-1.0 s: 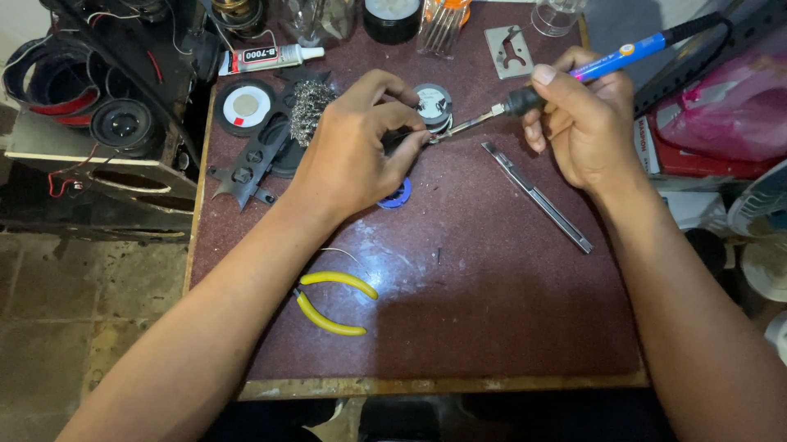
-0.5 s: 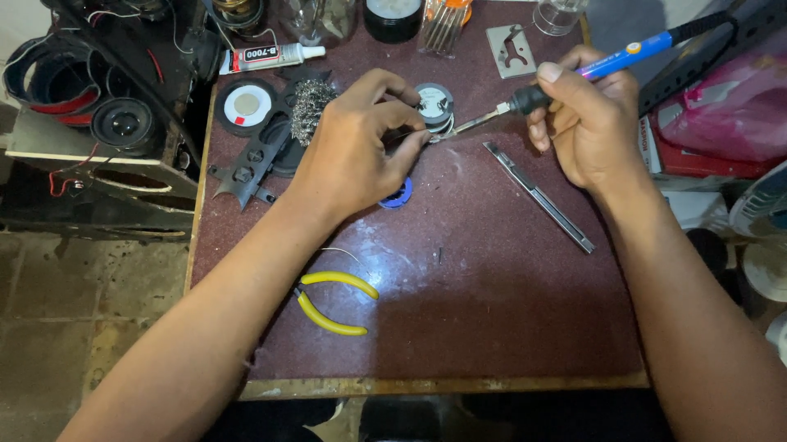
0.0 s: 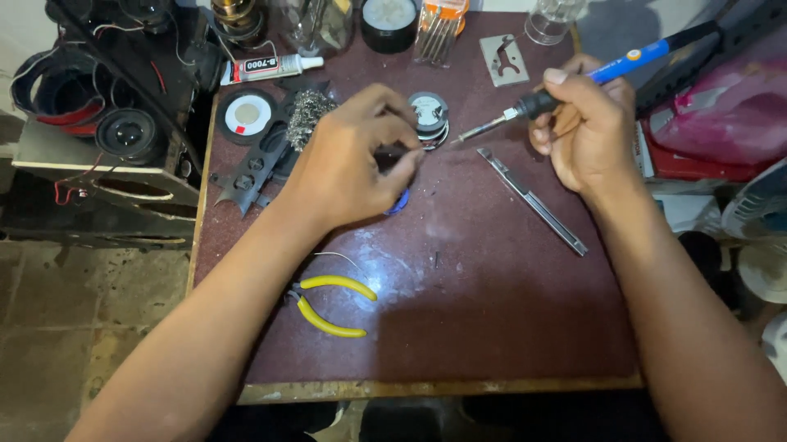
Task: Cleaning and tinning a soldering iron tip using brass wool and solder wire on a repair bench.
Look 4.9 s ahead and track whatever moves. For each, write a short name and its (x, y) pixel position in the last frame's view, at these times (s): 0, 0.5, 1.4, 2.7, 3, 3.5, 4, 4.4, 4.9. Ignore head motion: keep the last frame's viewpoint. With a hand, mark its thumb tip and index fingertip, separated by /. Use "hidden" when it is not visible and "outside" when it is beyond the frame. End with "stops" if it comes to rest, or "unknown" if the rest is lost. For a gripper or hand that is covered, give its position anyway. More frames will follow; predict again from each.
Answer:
blue soldering iron: (569, 88) (584, 82) (593, 80) (669, 289) (610, 271) (596, 263) (579, 269) (572, 260) (571, 255)
small round speaker with silver magnet: (427, 118) (427, 118) (427, 118) (471, 258) (466, 270) (463, 262) (456, 260) (454, 251) (454, 248)
left hand: (417, 152)/(413, 153) (425, 187)/(435, 144) (402, 107)/(419, 96) (491, 352)/(455, 227) (472, 366)/(454, 236) (448, 344)/(453, 207) (439, 306)/(442, 211) (435, 290)/(440, 205) (429, 280)/(442, 203)
right hand: (548, 77)/(566, 97) (562, 71)/(572, 97) (573, 64)/(570, 79) (570, 401)/(606, 218) (494, 379)/(555, 234) (457, 333)/(546, 263) (449, 326)/(518, 277) (450, 314)/(516, 263) (449, 312)/(517, 254)

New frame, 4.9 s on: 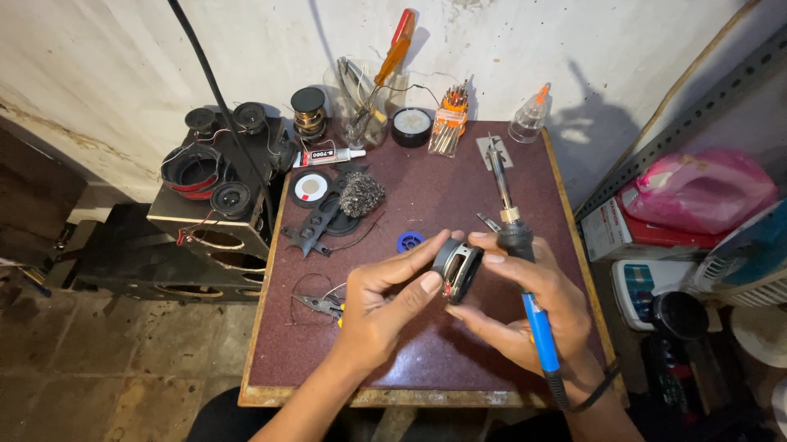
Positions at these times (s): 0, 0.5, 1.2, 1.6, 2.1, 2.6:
blue soldering iron: (523, 263) (552, 239) (595, 234) (581, 240) (535, 255) (525, 261)
small round speaker with silver magnet: (456, 270) (480, 254) (518, 240) (510, 249) (467, 274) (458, 274)
left hand: (440, 280)/(448, 236) (404, 255)/(409, 246) (417, 263)/(419, 258) (423, 272)/(428, 246) (461, 306)/(452, 238) (428, 277)/(447, 236)
right hand: (453, 307)/(490, 259) (479, 298)/(530, 235) (515, 284)/(578, 220) (512, 290)/(562, 226) (479, 320)/(512, 249) (463, 315)/(500, 256)

